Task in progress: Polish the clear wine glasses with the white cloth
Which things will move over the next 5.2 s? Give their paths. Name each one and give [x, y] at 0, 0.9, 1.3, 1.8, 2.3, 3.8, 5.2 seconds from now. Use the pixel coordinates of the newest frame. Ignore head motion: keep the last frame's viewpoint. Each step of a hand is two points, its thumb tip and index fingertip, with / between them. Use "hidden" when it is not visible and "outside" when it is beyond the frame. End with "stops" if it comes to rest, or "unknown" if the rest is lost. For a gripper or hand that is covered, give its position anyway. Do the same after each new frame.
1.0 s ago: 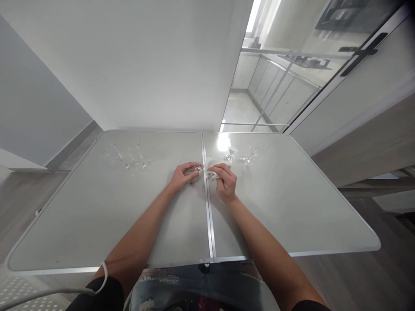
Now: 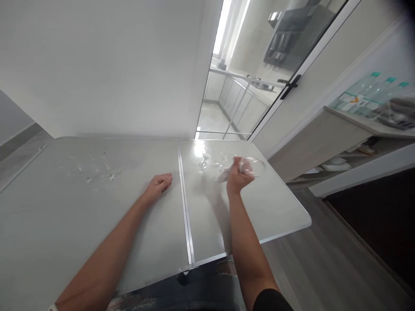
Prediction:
white cloth: [225, 175] [236, 178] [238, 184] [141, 204] [144, 187] [172, 182] [177, 165]
clear wine glass: [250, 168] [242, 161] stops
clear wine glass: [108, 168] [108, 168] [108, 168] [108, 168] [125, 168] [153, 169] [176, 173]
right hand: [237, 161]/[236, 158] [237, 163]/[239, 163] [246, 168]/[250, 166] [116, 178]/[111, 163] [130, 167]/[136, 168] [177, 187]/[186, 164] [186, 175]/[187, 174]

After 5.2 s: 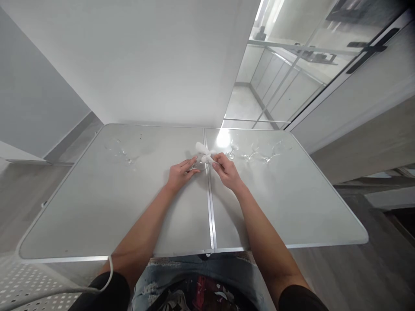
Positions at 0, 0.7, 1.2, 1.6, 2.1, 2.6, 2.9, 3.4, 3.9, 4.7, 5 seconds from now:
white cloth: [204, 154] [207, 167] [215, 164] [215, 167] [210, 167] [207, 167] [212, 163] [211, 164] [215, 162] [227, 151] [201, 169]
clear wine glass: [202, 162] [205, 169] [207, 166] [207, 167] [206, 168] [204, 169] [206, 166] [206, 166] [207, 164] [208, 166] [205, 176]
left hand: [199, 171]/[198, 159] [202, 176]/[202, 165] [203, 175]/[202, 162] [203, 175]/[202, 163] [203, 176]/[203, 163] [203, 175]/[202, 162] [203, 174]/[202, 162] [204, 175]/[202, 162] [203, 174]/[201, 161] [202, 172]/[201, 168] [204, 179]/[202, 180]
right hand: [212, 165]/[213, 164] [209, 176]/[217, 170] [221, 160]/[225, 162] [221, 159]/[223, 162] [215, 163]/[219, 163] [213, 164]/[217, 167] [220, 160]/[224, 162] [219, 164]/[221, 166] [222, 158]/[226, 162] [238, 156]/[235, 145] [212, 177]/[205, 174]

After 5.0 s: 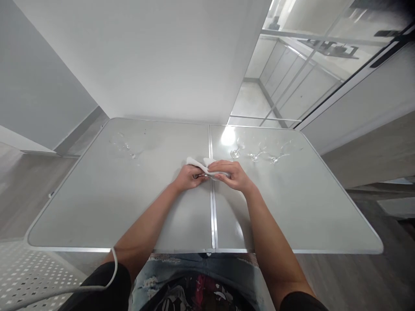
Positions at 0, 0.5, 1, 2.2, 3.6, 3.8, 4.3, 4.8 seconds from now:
white cloth: [204, 167] [208, 162] [203, 167] [201, 159] [205, 160] [205, 161] [203, 179] [198, 183]
clear wine glass: [209, 175] [200, 156] hidden [205, 168] [212, 163] [216, 165] [207, 167] [199, 162]
left hand: [207, 177]/[205, 178] [197, 160]/[197, 161] [203, 173]/[193, 176] [201, 174]/[198, 183] [211, 174]/[212, 178] [208, 173]/[209, 175] [194, 165]/[204, 153] [196, 166]/[202, 158]
right hand: [216, 176]/[209, 172] [218, 158]/[210, 151] [204, 174]/[199, 168] [217, 171]/[207, 159] [202, 166]/[211, 157] [206, 165]/[215, 158] [198, 177]/[199, 170] [198, 175]/[198, 178]

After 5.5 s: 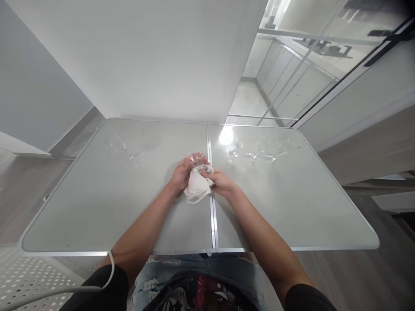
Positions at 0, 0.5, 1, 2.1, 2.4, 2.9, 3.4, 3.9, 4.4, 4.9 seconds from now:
white cloth: [198, 184] [197, 182] hidden [195, 183] [196, 181] [212, 161] [212, 162] stops
clear wine glass: [197, 162] [197, 162] [198, 162] [196, 160] [195, 159] [185, 155] [186, 162] stops
left hand: [188, 158]/[201, 155] [195, 161]/[199, 154] [190, 160]/[202, 156] [190, 158]/[198, 154] [191, 159]/[197, 153] [189, 158]/[181, 151] [199, 162]/[191, 159] [197, 160]/[190, 157] stops
right hand: [199, 171]/[199, 174] [199, 171]/[198, 166] unknown

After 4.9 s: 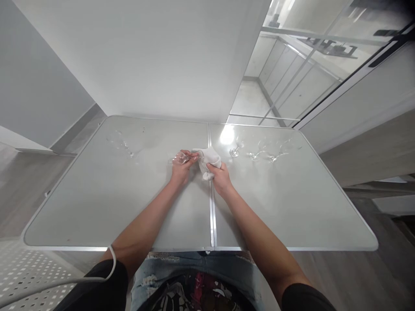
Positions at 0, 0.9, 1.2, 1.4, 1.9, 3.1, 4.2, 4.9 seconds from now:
white cloth: [209, 161] [211, 162] [212, 158] [212, 185] [208, 183] [242, 182] [242, 184] [207, 197]
clear wine glass: [187, 158] [187, 159] [183, 156] [187, 156] [200, 160] [251, 159] stops
clear wine glass: [124, 145] [124, 145] [124, 145] [124, 145] [124, 145] [124, 145] [151, 142] [197, 160]
left hand: [196, 158]/[189, 155] [198, 158]/[190, 156] [192, 154]/[187, 153] [196, 155]/[192, 155] [207, 167]/[204, 162] [197, 158]/[200, 166] [162, 144]/[153, 139] [202, 166]/[195, 155]
right hand: [208, 163]/[207, 161] [210, 163]/[208, 160] [214, 162]/[214, 161] [214, 161]/[212, 163] [206, 169]/[204, 168] [246, 166]/[247, 165] [245, 168]/[247, 167] [227, 181]/[222, 186]

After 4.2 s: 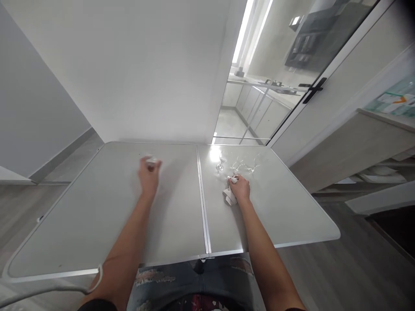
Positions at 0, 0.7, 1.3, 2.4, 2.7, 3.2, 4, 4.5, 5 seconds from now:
white cloth: [230, 194] [199, 204] [203, 174] [203, 177] [204, 176] [203, 176] [205, 177] [210, 176] [210, 176]
clear wine glass: [150, 162] [189, 175] [196, 176] [198, 179] [199, 178] [199, 177] [201, 178] stops
left hand: [159, 163]/[151, 159] [194, 180]/[188, 170] [196, 183]/[193, 175] [200, 186]/[195, 176] [200, 184]/[194, 175] [200, 184]/[195, 175] [199, 184]/[196, 180] stops
right hand: [230, 179]/[233, 179] [215, 188]/[211, 194] [201, 175]/[202, 170] [202, 177]/[201, 175] [208, 171]/[204, 169] [206, 174]/[203, 171] [210, 172]/[203, 168] [216, 169]/[208, 165] [213, 172]/[206, 168]

